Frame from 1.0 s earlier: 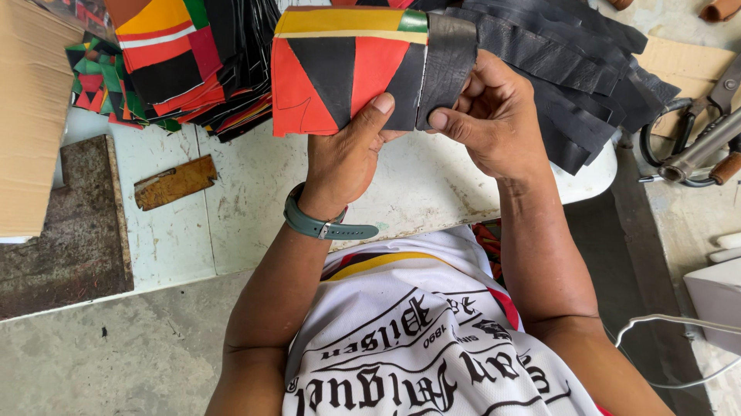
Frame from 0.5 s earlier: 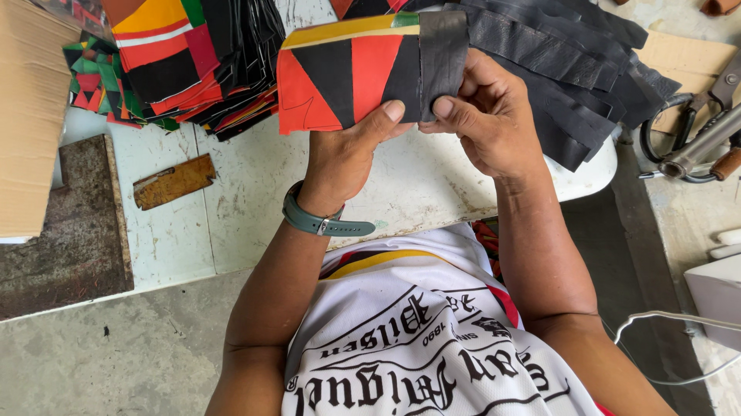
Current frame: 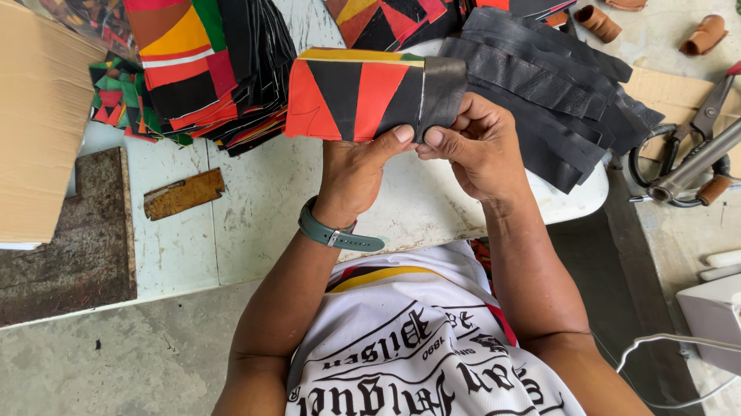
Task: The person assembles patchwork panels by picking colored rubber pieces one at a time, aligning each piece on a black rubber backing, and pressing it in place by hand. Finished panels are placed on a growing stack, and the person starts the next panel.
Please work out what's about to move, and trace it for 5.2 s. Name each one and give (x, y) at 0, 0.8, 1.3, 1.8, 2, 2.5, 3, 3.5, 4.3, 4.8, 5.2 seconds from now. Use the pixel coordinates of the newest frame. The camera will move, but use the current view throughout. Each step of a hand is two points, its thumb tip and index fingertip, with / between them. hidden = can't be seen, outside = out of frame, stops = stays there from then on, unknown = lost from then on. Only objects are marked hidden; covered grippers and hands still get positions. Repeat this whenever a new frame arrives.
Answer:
multicolored patchwork panel: (357, 83) (356, 92) (359, 99) (343, 91) (343, 95) (342, 99) (346, 99) (354, 125) (370, 172) stops
black rubber strip: (443, 83) (440, 90) (442, 90) (436, 96) (431, 94) (433, 97) (437, 98) (440, 113) (422, 166) stops
left hand: (404, 132)/(395, 102) (401, 133)/(390, 98) (408, 129)/(400, 110) (381, 114)/(368, 91) (384, 116)/(370, 92) (386, 117)/(376, 98) (393, 121)/(382, 106) (394, 170)/(389, 156) (406, 184)/(408, 136) (414, 191)/(411, 133) (408, 196)/(404, 136)
right hand: (431, 131)/(434, 113) (424, 131)/(423, 115) (418, 121)/(418, 110) (412, 130)/(414, 112) (418, 122)/(417, 103) (413, 121)/(418, 94) (411, 125)/(418, 101) (431, 146)/(434, 111) (425, 168)/(423, 118) (419, 180)/(408, 124) (427, 182)/(422, 161)

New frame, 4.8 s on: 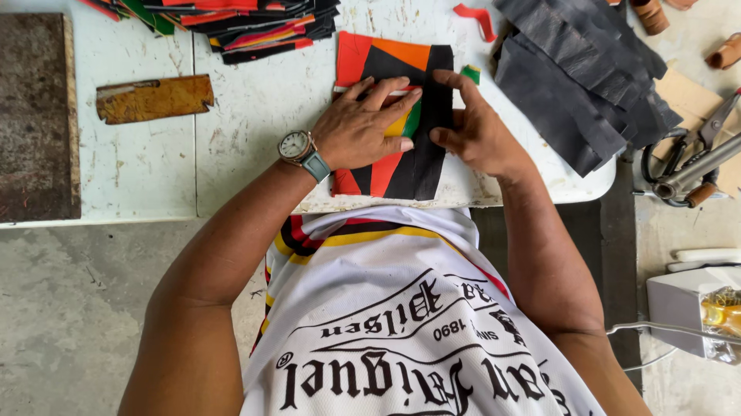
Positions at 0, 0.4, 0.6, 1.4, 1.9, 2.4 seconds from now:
multicolored patchwork panel: (384, 116) (377, 117) (377, 117) (373, 120) stops
left hand: (425, 147)/(435, 82) (416, 151)/(424, 85) (412, 161)/(421, 87) (402, 183)/(413, 118) (399, 181)/(408, 133) (398, 180)/(406, 134)
right hand: (430, 136)/(433, 72) (435, 141)/(435, 117) (435, 146)/(435, 121) (417, 162)/(430, 122) (423, 160)/(427, 133) (420, 159)/(419, 129)

